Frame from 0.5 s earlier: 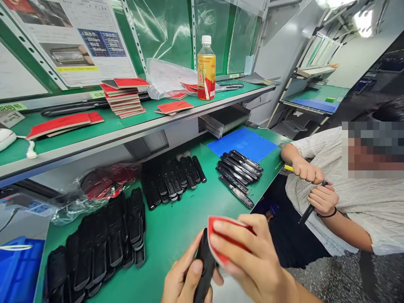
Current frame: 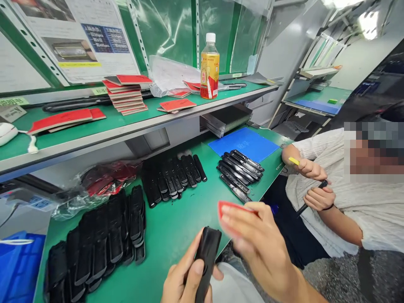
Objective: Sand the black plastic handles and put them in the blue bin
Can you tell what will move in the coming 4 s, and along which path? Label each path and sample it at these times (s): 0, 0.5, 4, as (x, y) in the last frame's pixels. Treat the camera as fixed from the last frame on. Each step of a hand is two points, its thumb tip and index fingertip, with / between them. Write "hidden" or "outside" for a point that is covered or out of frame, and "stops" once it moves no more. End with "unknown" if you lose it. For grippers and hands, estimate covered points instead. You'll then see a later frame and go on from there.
red and grey sanding pad: (234, 218) (234, 236) (259, 238)
right hand: (228, 229)/(216, 213) (244, 210)/(213, 225) (267, 230)/(249, 230)

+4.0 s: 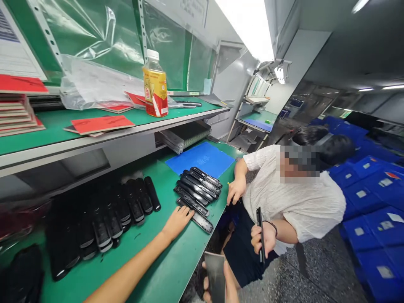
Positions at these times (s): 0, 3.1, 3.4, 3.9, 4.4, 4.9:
red and grey sanding pad: (215, 274) (177, 245) (172, 258) (176, 294) outside outside
black plastic handle: (196, 216) (131, 301) outside outside outside outside
left hand: (188, 217)/(195, 216) (137, 300)/(144, 263) (104, 282)/(136, 255) (67, 279)/(86, 271) (64, 289)/(59, 299) (61, 294)/outside
right hand: (223, 262)/(206, 266) (176, 263)/(169, 242) (181, 264)/(170, 246) (189, 266)/(173, 254) (178, 292)/(176, 285) (166, 301)/(175, 280)

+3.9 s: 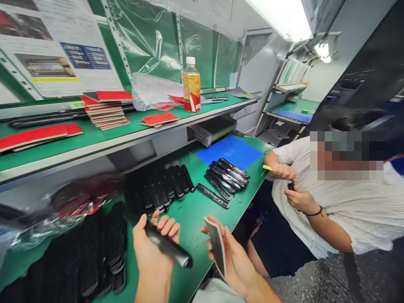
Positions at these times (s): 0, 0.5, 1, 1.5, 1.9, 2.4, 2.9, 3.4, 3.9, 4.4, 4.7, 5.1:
red and grey sanding pad: (216, 245) (216, 248) (212, 250) (215, 231) (208, 247) (211, 241) (213, 245) outside (203, 271) (182, 301) (193, 272) (223, 203)
black plastic handle: (162, 241) (159, 232) (160, 235) (161, 237) (161, 238) (160, 242) (179, 243) (174, 235) (173, 238) (180, 241) (189, 240) (162, 261)
left hand: (150, 214)/(158, 214) (151, 218)/(149, 223) (151, 219)/(149, 225) (146, 219)/(143, 226) (146, 218)/(145, 225) (149, 206)/(160, 199) (172, 202)/(179, 201) (165, 203)/(172, 197) (164, 203)/(172, 196) (176, 211)/(185, 205) (187, 219)/(195, 221) (166, 237)/(182, 222)
right hand: (225, 227)/(211, 219) (218, 240)/(215, 237) (212, 238)/(216, 231) (211, 223)/(214, 215) (209, 250)/(208, 238) (212, 220)/(203, 220) (214, 261)/(204, 234) outside (206, 292)/(187, 282) outside (195, 284)/(182, 268) (230, 203)/(216, 193)

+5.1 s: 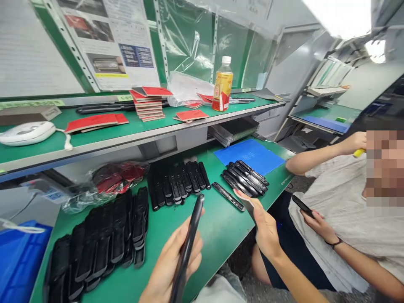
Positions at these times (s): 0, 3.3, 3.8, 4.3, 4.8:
red and grey sanding pad: (246, 205) hidden hidden hidden (228, 232)
left hand: (193, 227)/(204, 216) (177, 269)/(177, 269) unknown

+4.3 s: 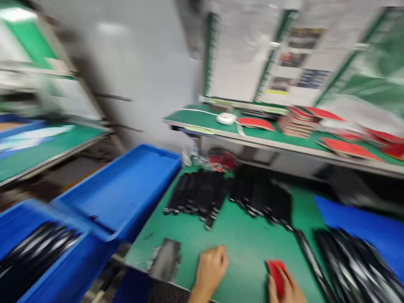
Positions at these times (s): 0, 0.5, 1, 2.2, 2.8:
black plastic handle: (314, 264) (314, 264) (314, 264) (259, 283) hidden
left hand: (223, 252)/(222, 249) (232, 251)/(230, 243) outside/(350, 294) (279, 294)/outside outside

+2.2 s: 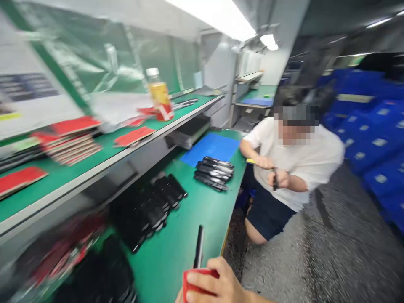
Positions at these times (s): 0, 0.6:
red and grey sanding pad: (199, 284) (211, 224)
left hand: (201, 248)/(210, 254) (234, 186)/(231, 186)
right hand: outside/(179, 302) (214, 220)/(213, 213)

